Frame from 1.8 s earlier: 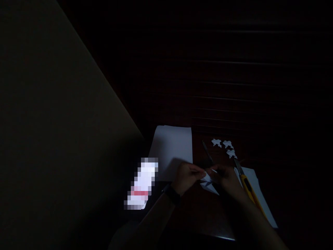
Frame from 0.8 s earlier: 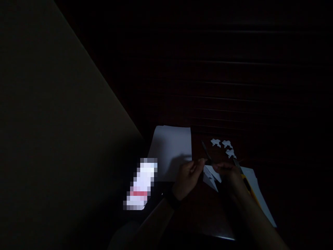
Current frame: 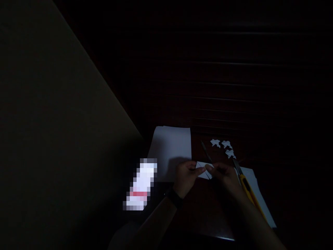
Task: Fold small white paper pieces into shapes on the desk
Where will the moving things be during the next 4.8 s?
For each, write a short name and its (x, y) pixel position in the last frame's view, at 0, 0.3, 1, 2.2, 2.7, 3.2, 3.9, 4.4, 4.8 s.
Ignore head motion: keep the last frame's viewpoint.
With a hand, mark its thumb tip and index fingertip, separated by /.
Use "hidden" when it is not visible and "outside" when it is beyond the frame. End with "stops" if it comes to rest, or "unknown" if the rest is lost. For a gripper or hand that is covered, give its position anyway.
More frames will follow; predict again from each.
left hand: (205, 168)/(203, 167) (202, 165)/(200, 163) (201, 163)/(199, 157) (194, 159)/(201, 162) (196, 160)/(202, 163) (196, 161)/(202, 164) (198, 164)/(201, 163) (204, 167)/(203, 165) (203, 166)/(202, 164)
right hand: (209, 167)/(209, 168) (205, 171)/(206, 160) (208, 168)/(203, 172) (207, 170)/(202, 162) (206, 171)/(202, 163) (206, 172)/(202, 165) (209, 172)/(204, 164) (210, 170)/(210, 164) (210, 167)/(210, 168)

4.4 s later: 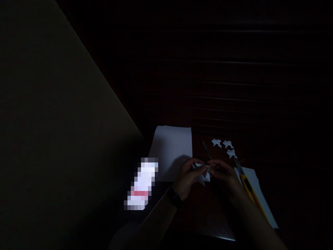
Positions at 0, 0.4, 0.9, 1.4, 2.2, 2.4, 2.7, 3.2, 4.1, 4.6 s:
small white folded paper: (202, 174) (201, 173) (204, 171) (207, 174) (206, 175) (207, 176) (207, 178) (207, 178) (206, 182) (205, 186)
left hand: (205, 167)/(204, 164) (204, 166)/(203, 163) (203, 164)/(204, 162) (209, 172)/(209, 167) (203, 164)/(204, 164) (203, 164)/(204, 163) (204, 166)/(206, 164) (207, 169)/(208, 167) (212, 175)/(211, 175) (213, 181)/(212, 182)
right hand: (212, 170)/(211, 164) (211, 167)/(211, 167) (209, 168)/(208, 166) (210, 167)/(210, 165) (215, 166)/(211, 163) (214, 172)/(210, 164) (214, 178)/(208, 163) (210, 171)/(211, 164) (212, 172)/(211, 169) (210, 174)/(208, 173)

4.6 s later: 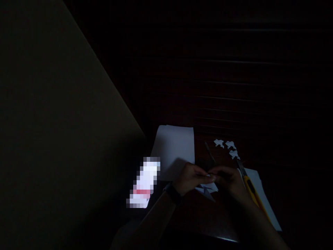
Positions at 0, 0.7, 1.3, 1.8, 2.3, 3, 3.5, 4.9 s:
small white folded paper: (208, 187) (204, 180) (206, 183) (208, 178) (209, 182) (207, 183) (207, 179) (208, 180)
left hand: (216, 181)/(214, 182) (207, 166)/(206, 172) (208, 168)/(205, 175) (207, 165)/(209, 166) (210, 168)/(211, 169) (211, 170)/(211, 172) (208, 165)/(207, 169) (212, 181)/(207, 176)
right hand: (212, 175)/(210, 173) (208, 174)/(209, 182) (208, 177)/(209, 184) (216, 166)/(213, 176) (216, 179)/(216, 175) (212, 178)/(211, 182) (213, 171)/(210, 177) (211, 176)/(211, 181)

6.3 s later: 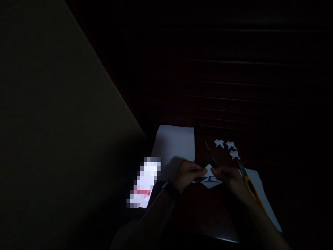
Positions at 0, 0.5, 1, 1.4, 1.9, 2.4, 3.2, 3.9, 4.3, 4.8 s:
small white folded paper: (210, 177) (211, 178) (210, 181) (211, 179) (209, 170) (207, 169) (204, 169) (207, 183) (206, 175) (198, 184)
left hand: (208, 170)/(207, 175) (207, 168)/(207, 176) (208, 170)/(209, 174) (205, 168)/(209, 167) (203, 163)/(205, 163) (204, 165)/(204, 162) (200, 163)/(200, 162) (201, 176)/(203, 178) (205, 175)/(207, 174) (204, 178)/(197, 163)
right hand: (214, 170)/(213, 177) (211, 172)/(213, 178) (211, 173)/(215, 175) (214, 166)/(213, 172) (209, 170)/(209, 161) (210, 169)/(208, 169) (210, 168)/(213, 164) (218, 185)/(223, 179) (221, 183)/(224, 173) (216, 197)/(210, 177)

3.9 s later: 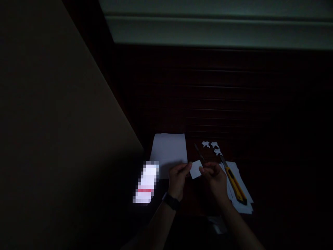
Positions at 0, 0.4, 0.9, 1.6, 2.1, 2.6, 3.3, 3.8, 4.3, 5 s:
small white folded paper: (196, 169) (195, 163) (189, 169) (190, 166) (186, 169) (185, 168) stops
left hand: (191, 165)/(193, 167) (194, 162)/(195, 163) (193, 164)/(188, 157) (189, 158)/(190, 158) (187, 163)/(187, 161) (187, 162)/(186, 159) (187, 162)/(187, 159) (185, 162)/(185, 156) (185, 161)/(186, 157) (188, 165)/(187, 157)
right hand: (203, 169)/(206, 166) (204, 167)/(206, 161) (201, 175)/(197, 164) (197, 167)/(192, 162) (192, 170)/(189, 168) (189, 165)/(189, 166) (189, 165)/(190, 164) (188, 161)/(188, 163) stops

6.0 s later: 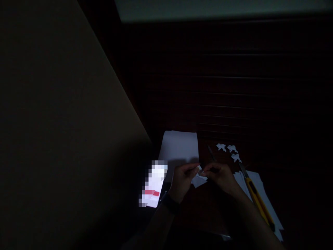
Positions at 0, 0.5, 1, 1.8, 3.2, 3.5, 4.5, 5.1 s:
small white folded paper: (199, 177) (198, 178) (199, 177) (201, 180) (202, 181) (202, 182) (202, 183) (203, 186)
left hand: (199, 168)/(201, 164) (199, 169)/(202, 166) (199, 169)/(201, 165) (199, 168)/(201, 170) (202, 174)/(204, 172) (203, 174)/(204, 174) (202, 173)/(203, 175) (201, 174)/(201, 178)
right hand: (202, 173)/(203, 173) (202, 176)/(202, 175) (203, 170)/(203, 171) (201, 172)/(204, 171) (202, 177)/(207, 172) (202, 178)/(207, 173) stops

